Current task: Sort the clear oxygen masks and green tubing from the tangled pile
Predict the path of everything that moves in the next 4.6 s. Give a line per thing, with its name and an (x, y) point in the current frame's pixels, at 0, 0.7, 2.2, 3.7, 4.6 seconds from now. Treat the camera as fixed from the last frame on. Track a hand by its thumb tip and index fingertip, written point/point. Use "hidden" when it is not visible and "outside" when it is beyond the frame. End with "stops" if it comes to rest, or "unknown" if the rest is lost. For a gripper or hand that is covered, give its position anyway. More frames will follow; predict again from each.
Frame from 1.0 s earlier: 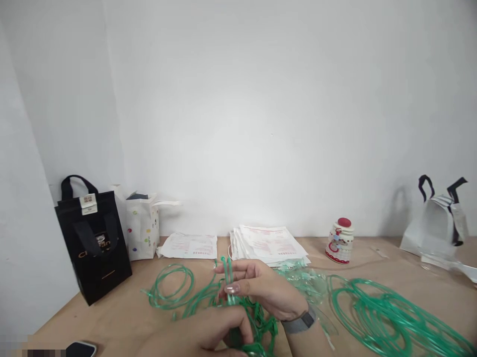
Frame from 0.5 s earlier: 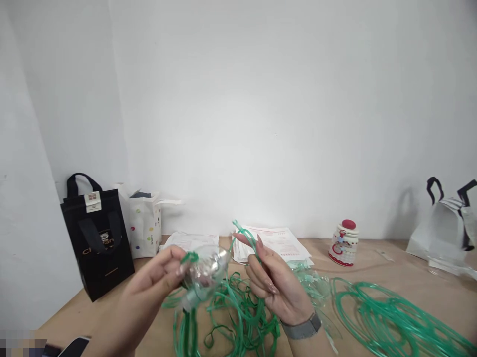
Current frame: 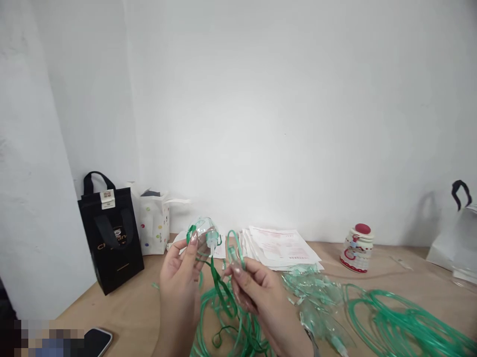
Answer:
clear oxygen mask with green strap: (203, 241) (208, 237) (207, 247) (199, 256) (198, 262)
green oxygen tubing: (236, 254) (245, 257) (244, 265) (244, 277) (239, 285)
left hand: (200, 236)/(194, 240) (214, 245)/(199, 239) (208, 244)/(207, 246) (215, 256)/(212, 251) (217, 258)/(213, 263)
right hand: (234, 261)/(225, 274) (235, 261)/(226, 266) (243, 266)/(239, 273) (236, 276)/(241, 296) (229, 280)/(235, 301)

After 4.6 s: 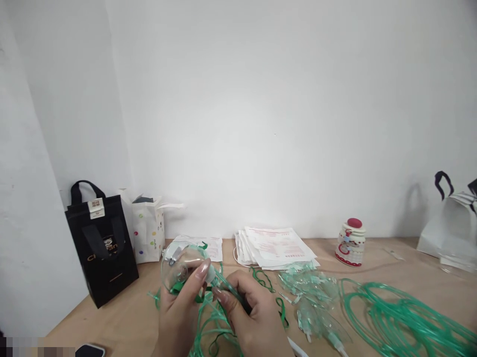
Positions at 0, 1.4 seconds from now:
clear oxygen mask with green strap: (186, 268) (317, 198)
green oxygen tubing: (228, 289) (257, 265)
left hand: (205, 262)/(201, 267) (289, 348)/(271, 340)
right hand: (218, 284)/(225, 305) (327, 236)/(315, 234)

